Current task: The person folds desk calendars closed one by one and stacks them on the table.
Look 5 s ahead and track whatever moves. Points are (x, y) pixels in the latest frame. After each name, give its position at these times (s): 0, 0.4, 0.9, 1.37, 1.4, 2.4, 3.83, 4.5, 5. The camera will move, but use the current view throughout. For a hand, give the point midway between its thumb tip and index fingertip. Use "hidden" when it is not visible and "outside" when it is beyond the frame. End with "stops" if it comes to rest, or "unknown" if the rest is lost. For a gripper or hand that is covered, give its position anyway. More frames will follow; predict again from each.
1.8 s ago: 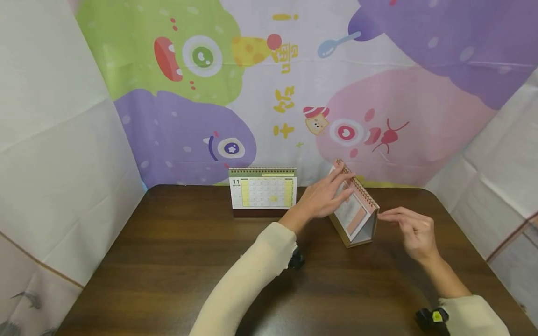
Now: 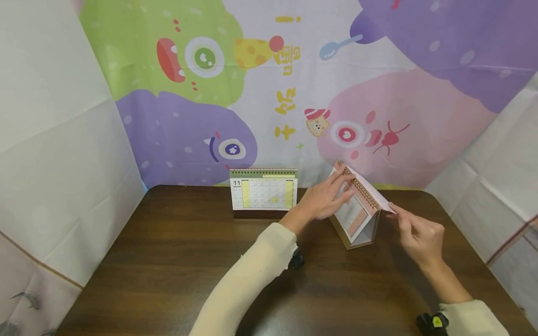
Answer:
white 2027 spiral desk calendar with tan base: (356, 208) (357, 207) (360, 203) (360, 201) (360, 201) (356, 198) (348, 200) (343, 203) (347, 206)
left hand: (347, 182) (347, 183) (347, 183) (347, 183) (347, 183) (344, 183) (304, 167) (298, 186) (316, 200)
right hand: (389, 208) (394, 204) (393, 201) (388, 201) (388, 201) (373, 202) (363, 212) (360, 217) (362, 219)

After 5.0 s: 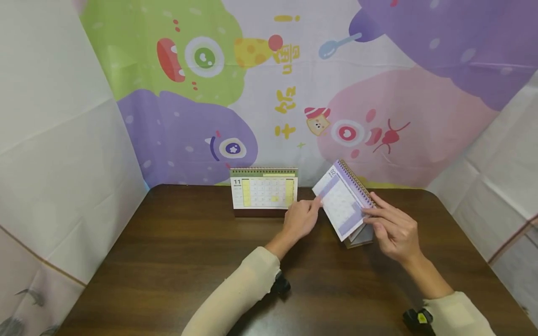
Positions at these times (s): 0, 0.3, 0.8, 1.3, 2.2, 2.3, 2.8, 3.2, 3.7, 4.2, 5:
white 2027 spiral desk calendar with tan base: (347, 204) (349, 205) (351, 204) (353, 206) (355, 206) (355, 206) (355, 207) (355, 206) (355, 206) (359, 204) (361, 201)
left hand: (316, 199) (322, 203) (329, 194) (335, 186) (348, 186) stops
right hand: (362, 217) (361, 218) (374, 210) (379, 216) (377, 221) (377, 221) (377, 220) (380, 220) (379, 217) (386, 213) (384, 206)

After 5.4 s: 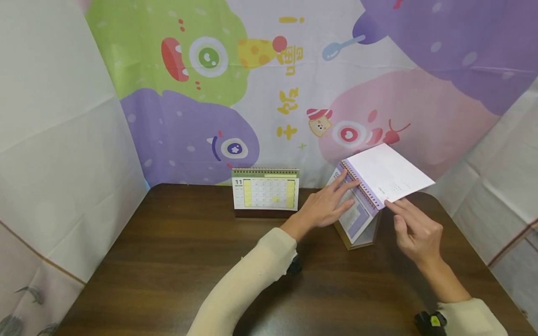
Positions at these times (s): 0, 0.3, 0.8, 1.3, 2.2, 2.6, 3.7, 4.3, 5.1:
white 2027 spiral desk calendar with tan base: (361, 201) (362, 198) (361, 197) (355, 203) (352, 204) (351, 203) (343, 201) (345, 204) (350, 206)
left hand: (350, 189) (350, 190) (350, 190) (348, 192) (324, 164) (323, 169) (312, 196) (321, 213) (326, 201)
right hand: (383, 206) (382, 203) (377, 199) (367, 205) (366, 206) (365, 208) (360, 215) (361, 218) (365, 213)

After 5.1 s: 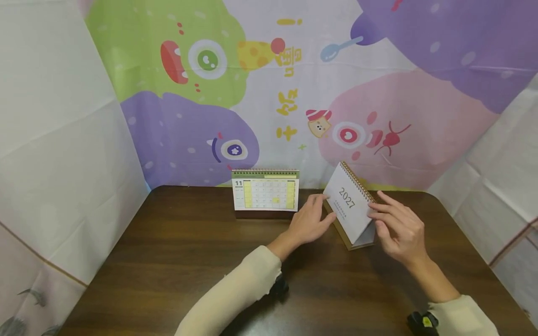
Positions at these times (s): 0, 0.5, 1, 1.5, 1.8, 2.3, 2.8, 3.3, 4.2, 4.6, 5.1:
left hand: (327, 202) (323, 186) (325, 184) (329, 185) (326, 185) (324, 185) (321, 188) (321, 187) (317, 193) (314, 197) (315, 193)
right hand: (365, 213) (365, 203) (365, 203) (364, 203) (365, 202) (371, 200) (376, 199) (381, 198) (384, 194) stops

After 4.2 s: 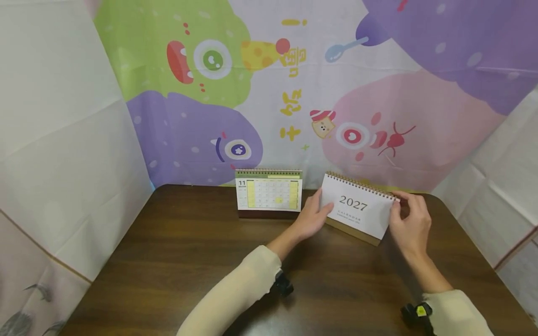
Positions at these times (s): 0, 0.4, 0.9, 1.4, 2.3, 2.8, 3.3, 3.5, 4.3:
white 2027 spiral desk calendar with tan base: (356, 208) (354, 208) (356, 208) (355, 209) (357, 210) (357, 211) (355, 212) (354, 213) (345, 217)
left hand: (320, 193) (317, 198) (318, 193) (318, 198) (315, 197) (317, 198) (316, 200) (314, 201) (303, 207)

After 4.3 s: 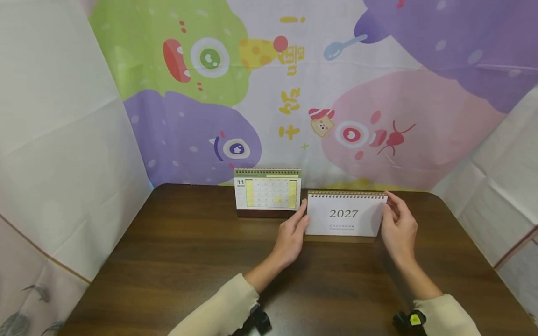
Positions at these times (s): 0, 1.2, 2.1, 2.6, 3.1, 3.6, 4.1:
white 2027 spiral desk calendar with tan base: (345, 216) (329, 223) (314, 225) (304, 227) stops
left hand: (302, 206) (288, 208) (275, 212) (266, 213) (264, 213) (261, 207) (263, 207)
right hand: (377, 196) (362, 203) (346, 205) (338, 206) stops

